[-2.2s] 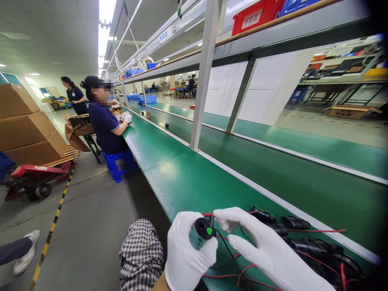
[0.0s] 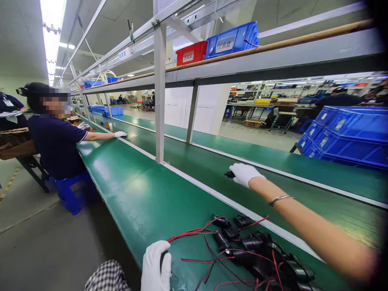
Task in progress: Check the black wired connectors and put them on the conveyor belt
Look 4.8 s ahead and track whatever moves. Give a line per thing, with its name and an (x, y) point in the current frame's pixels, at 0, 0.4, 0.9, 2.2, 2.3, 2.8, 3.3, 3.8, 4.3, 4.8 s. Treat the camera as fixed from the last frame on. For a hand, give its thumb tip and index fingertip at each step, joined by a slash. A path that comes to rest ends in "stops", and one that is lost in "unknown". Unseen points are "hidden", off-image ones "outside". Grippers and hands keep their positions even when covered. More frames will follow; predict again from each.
black wired connector: (230, 174) (122, 156) stops
black wired connector: (242, 221) (242, 221) (217, 224) outside outside (195, 281) outside outside outside outside
left hand: (166, 253)/(167, 246) (160, 251)/(162, 242) (201, 244)/(194, 226) (187, 290)/outside (184, 282)/outside (184, 261)/(210, 267) (201, 290)/(216, 274) outside/(212, 270) outside/(203, 279) (177, 267)/outside
right hand: (226, 169)/(228, 169) (235, 205)/(240, 202) (222, 231)/(208, 205) (211, 289)/outside (210, 282)/outside (209, 290)/(195, 257) (211, 287)/(197, 255) outside/(194, 271) outside/(205, 287) (190, 275)/(197, 279)

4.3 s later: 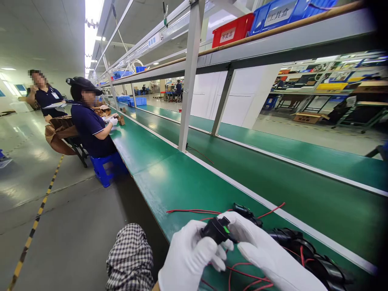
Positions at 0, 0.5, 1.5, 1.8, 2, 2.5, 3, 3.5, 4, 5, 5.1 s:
black wired connector: (216, 230) (215, 228) (279, 170) (195, 146) stops
black wired connector: (243, 212) (243, 212) (243, 212) (244, 207) (238, 202) (211, 225) (216, 231) (231, 229) (231, 230) (217, 200) hidden
left hand: (218, 238)/(222, 237) (200, 223)/(221, 250) (201, 218)/(204, 223) (200, 215)/(205, 223) (203, 205)/(208, 209) (210, 230)/(222, 230) (218, 243)/(220, 239) (210, 227)/(246, 262) (225, 246)/(237, 249) (228, 245)/(221, 234) (223, 242)/(221, 236)
right hand: (232, 240)/(223, 241) (211, 229)/(215, 237) (267, 182)/(271, 180) (242, 203)/(245, 201) (234, 207)/(236, 204) (237, 229)/(229, 224) (229, 245)/(223, 238) (232, 241)/(226, 231) (235, 257)/(225, 223) (229, 237)/(224, 230) (225, 236)/(224, 231)

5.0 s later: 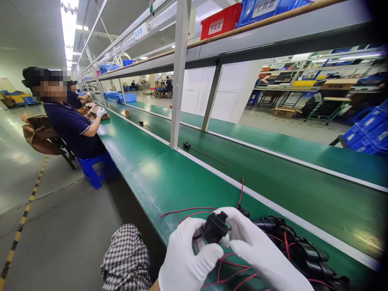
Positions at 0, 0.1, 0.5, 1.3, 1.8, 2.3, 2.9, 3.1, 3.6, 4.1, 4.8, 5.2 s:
black wired connector: hidden hidden hidden (288, 179) (265, 178) stops
black wired connector: (244, 213) (244, 213) (244, 213) (244, 213) (244, 209) (241, 194) (221, 240) (217, 240) (220, 239) (218, 234) (218, 240) (227, 246)
left hand: (221, 244)/(214, 231) (217, 241)/(214, 234) (201, 223)/(213, 255) (183, 218)/(194, 221) (193, 217)/(203, 222) (196, 205)/(202, 207) (226, 253)/(229, 238) (230, 262)/(216, 232) (230, 255)/(214, 239) (207, 225)/(230, 247) (230, 257)/(217, 229) (233, 261)/(223, 231)
right hand: (223, 238)/(217, 228) (218, 236)/(216, 229) (214, 238)/(206, 223) (277, 180)/(283, 179) (236, 209)/(242, 208) (235, 200)/(235, 188) (229, 243)/(218, 213) (245, 237)/(238, 233) (229, 255)/(220, 240) (221, 247)/(218, 230) (232, 256)/(226, 212) (229, 251)/(219, 222)

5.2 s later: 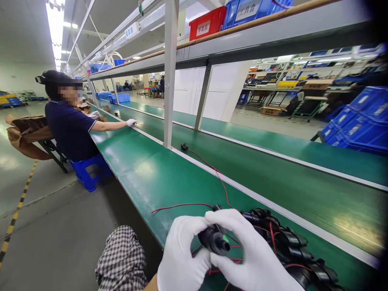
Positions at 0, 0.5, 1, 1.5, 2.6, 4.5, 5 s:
black wired connector: (214, 239) (200, 225) (311, 152) hidden (237, 173) stops
black wired connector: (217, 209) (217, 209) (217, 209) (217, 209) hidden (182, 249) (180, 240)
left hand: (222, 253)/(212, 225) (186, 214)/(215, 246) (181, 208)/(189, 206) (195, 212)/(198, 214) (187, 219)/(194, 228) (175, 259)/(197, 253) (201, 256)/(194, 249)
right hand: (218, 245)/(207, 217) (216, 241)/(202, 229) (283, 157)/(292, 161) (263, 182)/(271, 185) (184, 217)/(191, 222) unknown

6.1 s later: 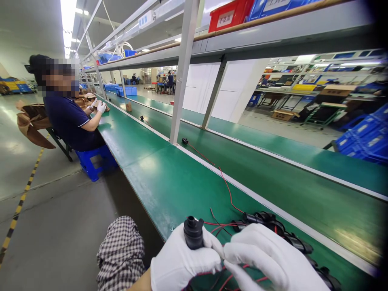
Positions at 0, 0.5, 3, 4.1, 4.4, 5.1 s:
black wired connector: (193, 232) (206, 246) (221, 252) (228, 253) (238, 256) (218, 234)
left hand: (220, 267)/(213, 259) (227, 270)/(214, 250) (237, 287)/(231, 268) (234, 273)/(224, 242) (227, 258)/(229, 243) (196, 221)/(216, 268)
right hand: (237, 249)/(233, 264) (236, 249)/(235, 257) (219, 264)/(222, 265) (226, 259)/(227, 218) (226, 261)/(217, 226) (217, 241)/(198, 221)

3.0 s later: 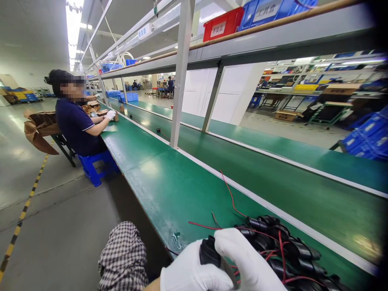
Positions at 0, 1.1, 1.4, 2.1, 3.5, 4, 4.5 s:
black wired connector: (210, 251) (216, 251) (224, 254) (208, 234) (235, 152) (233, 164) (233, 164)
black wired connector: (253, 223) (253, 223) (253, 223) (253, 223) (253, 223) (253, 223) (284, 199)
left hand: (234, 290)/(228, 272) (232, 277)/(222, 246) (225, 263)/(227, 247) (195, 225)/(215, 273) unknown
right hand: (218, 269)/(220, 270) (225, 263)/(224, 221) (224, 265)/(213, 230) (214, 244)/(197, 225) (236, 159)/(241, 158) (246, 208)/(247, 204) (285, 211)/(282, 201)

